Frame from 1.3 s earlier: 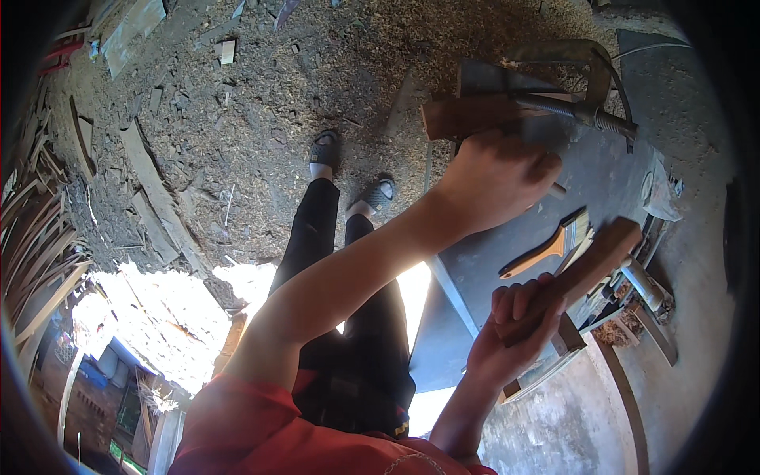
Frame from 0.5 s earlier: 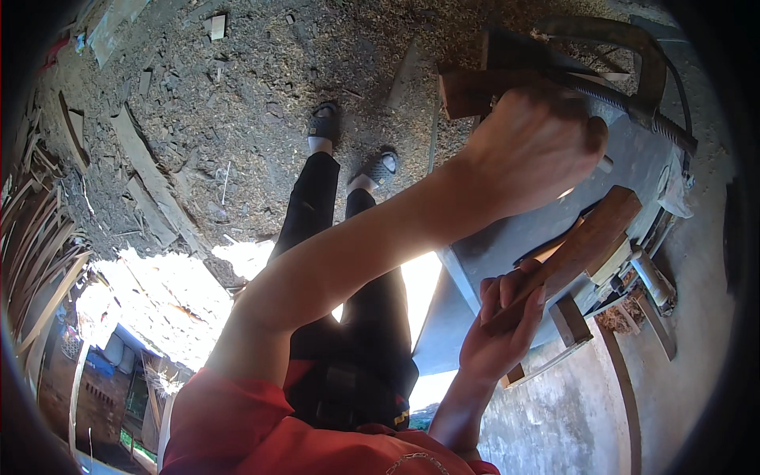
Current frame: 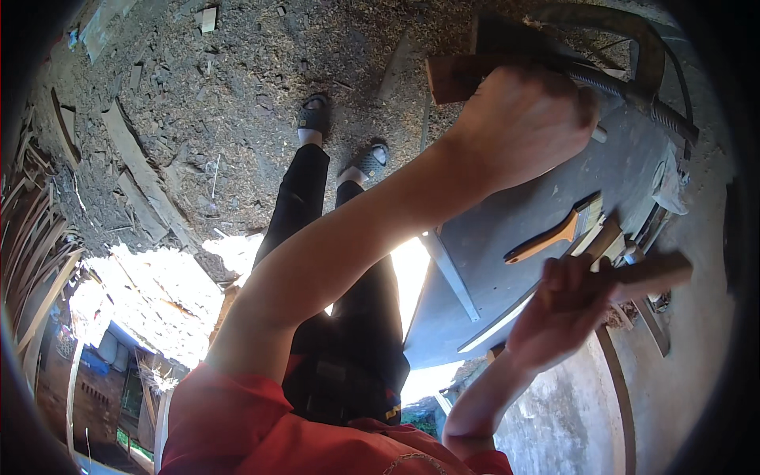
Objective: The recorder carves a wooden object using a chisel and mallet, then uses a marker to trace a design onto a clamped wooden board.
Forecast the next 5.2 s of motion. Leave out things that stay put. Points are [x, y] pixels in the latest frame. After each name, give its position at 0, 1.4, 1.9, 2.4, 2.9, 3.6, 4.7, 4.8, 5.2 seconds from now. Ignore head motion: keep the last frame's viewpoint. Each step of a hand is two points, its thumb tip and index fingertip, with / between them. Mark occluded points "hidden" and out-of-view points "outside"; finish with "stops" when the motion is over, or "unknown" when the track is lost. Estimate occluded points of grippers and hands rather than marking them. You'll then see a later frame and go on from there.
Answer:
chisel with pale round handle: [597, 133] [596, 141] [592, 144] [584, 131] [603, 158] [597, 147] [590, 138] stops
wooden block mallet: [623, 283] [628, 303] [620, 263] [561, 231] [594, 266] [564, 242] [596, 248] [613, 288] [597, 260]
left hand: [562, 116]/[555, 108] [565, 118]/[560, 112] [563, 128]/[553, 120] [555, 121]/[548, 112] [562, 133]/[552, 134] [561, 138]/[551, 130] [554, 124]/[546, 120] stops
right hand: [613, 288]/[592, 258] [624, 313]/[608, 277] [581, 299]/[571, 262] [544, 285]/[517, 253] [577, 296]/[549, 267] [571, 295]/[544, 257] [562, 277]/[537, 253] [577, 292]/[558, 262] [572, 293]/[549, 255]

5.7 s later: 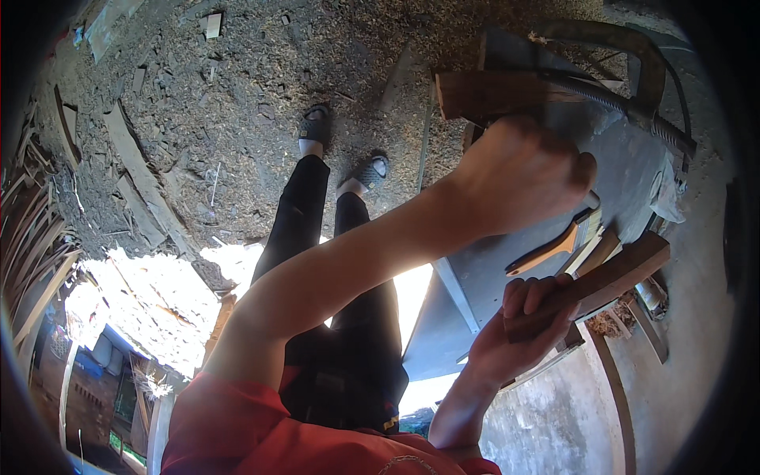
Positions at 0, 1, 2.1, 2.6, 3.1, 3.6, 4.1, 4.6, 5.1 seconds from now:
chisel with pale round handle: [590, 199] [599, 180] [588, 164] [573, 135] [575, 230] [596, 195] [597, 176] [588, 165] [580, 166]
wooden block mallet: [594, 289] [579, 300] [592, 286] [582, 284] [577, 281] [609, 290] [569, 246] [583, 248] [600, 262]
left hand: [558, 168]/[549, 169] [564, 163]/[551, 153] [551, 137]/[540, 131] [540, 129]/[528, 119] [542, 195]/[535, 197] [558, 173]/[548, 167] [555, 155]/[545, 153] [549, 147]/[543, 145] [542, 144]/[534, 142]
right hand: [585, 312]/[565, 277] [562, 329]/[551, 286] [578, 304]/[552, 269] [554, 308]/[527, 276] [558, 306]/[535, 278] [594, 319]/[574, 280] [570, 303]/[543, 264] [559, 289]/[527, 260] [581, 295]/[548, 265]

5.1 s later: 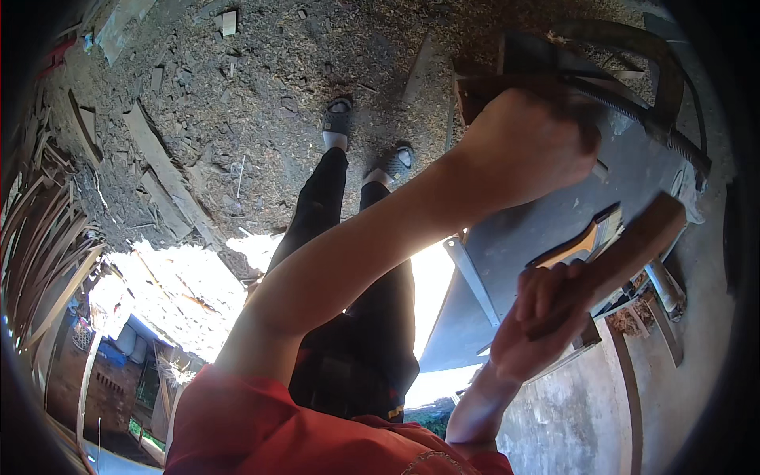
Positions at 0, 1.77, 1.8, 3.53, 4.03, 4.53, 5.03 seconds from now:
chisel with pale round handle: [598, 170] [544, 252] [540, 253] [318, 229] [324, 225] [332, 242] [355, 250]
wooden block mallet: [614, 267] [573, 257] [573, 257] [277, 260] [277, 216] [260, 237] [232, 270]
left hand: [561, 146]/[553, 145] [525, 216]/[518, 207] [524, 217]/[516, 207] [322, 216]/[342, 210] [331, 205]/[355, 178] [359, 209]/[362, 178] [382, 196]/[377, 181]
right hand: [594, 299]/[564, 267] [549, 290]/[528, 262] [548, 294]/[528, 264] [229, 254]/[233, 208] [233, 201]/[244, 150] [207, 214]/[227, 154] [197, 246]/[220, 189]

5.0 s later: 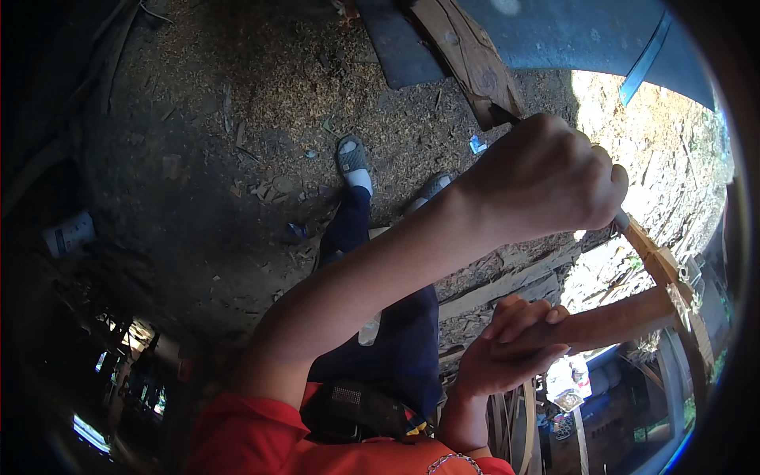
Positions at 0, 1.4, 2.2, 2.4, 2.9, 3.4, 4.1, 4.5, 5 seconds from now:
chisel with pale round handle: [620, 220] [601, 174] [623, 194] [630, 198] [640, 183] [630, 161] [615, 137] [610, 127] [624, 160]
wooden block mallet: [596, 327] [599, 278] [605, 295] [603, 295] [638, 355] [653, 319] [641, 293] [653, 272] [643, 260]
left hand: [579, 170]/[569, 183] [601, 170]/[591, 154] [607, 166]/[591, 163] [611, 170]/[589, 169] [622, 154]/[609, 147] [604, 144]/[607, 133] [591, 128]/[593, 110] [585, 119]/[588, 101] [592, 146]/[599, 130]
right hand: [572, 347]/[547, 313] [573, 317]/[546, 284] [586, 337]/[552, 293] [582, 338]/[547, 296] [619, 376]/[601, 317] [633, 345]/[603, 303] [621, 300]/[587, 272] [631, 292]/[594, 270] [626, 290]/[602, 270]

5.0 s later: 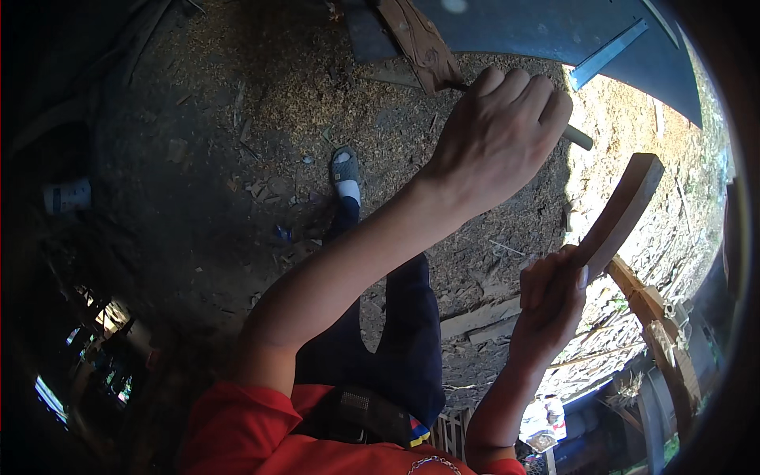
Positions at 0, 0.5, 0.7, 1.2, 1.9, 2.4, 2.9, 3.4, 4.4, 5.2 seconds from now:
chisel with pale round handle: [576, 137] [578, 117] [575, 129] [573, 119] [575, 107] [571, 91] [568, 81] [565, 101] [547, 109] [571, 129]
wooden block mallet: [607, 235] [624, 247] [624, 242] [646, 313] [603, 215] [645, 233] [648, 245] [624, 254] [607, 262] [605, 245]
left hand: [545, 128]/[547, 107] [549, 110]/[545, 90] [554, 115]/[546, 98] [563, 111]/[538, 98] [550, 99]/[540, 82] [542, 86]/[534, 69] [538, 74]/[533, 65] [534, 99]/[527, 81] [517, 100]/[517, 80] [536, 112]/[530, 96]
right hand: [591, 268]/[563, 249] [583, 300]/[557, 263] [574, 305]/[549, 263] [613, 349]/[588, 298] [577, 256]/[544, 246] [617, 250]/[589, 227] [619, 237]/[579, 213] [592, 250]/[557, 238] [578, 251]/[544, 230] [590, 287]/[559, 262]

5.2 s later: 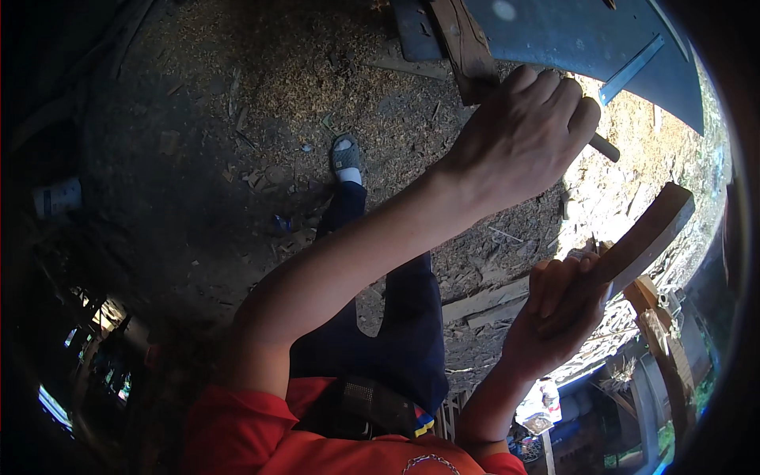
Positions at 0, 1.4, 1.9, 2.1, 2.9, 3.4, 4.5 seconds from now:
chisel with pale round handle: [602, 146] [595, 122] [587, 123] [577, 117] [467, 164] [460, 150] [476, 290]
wooden block mallet: [626, 255] [600, 211] [609, 218] [600, 212] [587, 248] [581, 252] [555, 262]
left hand: [571, 125]/[567, 110] [570, 111]/[562, 92] [565, 109]/[561, 88] [552, 109]/[552, 91] [490, 137]/[498, 91] [488, 157]/[496, 68] [496, 259]/[487, 246]
right hand: [611, 292]/[585, 268] [599, 263]/[570, 246] [593, 259]/[558, 241] [596, 260]/[563, 246] [568, 279]/[539, 269] [559, 283]/[533, 275] [526, 285]/[511, 264]

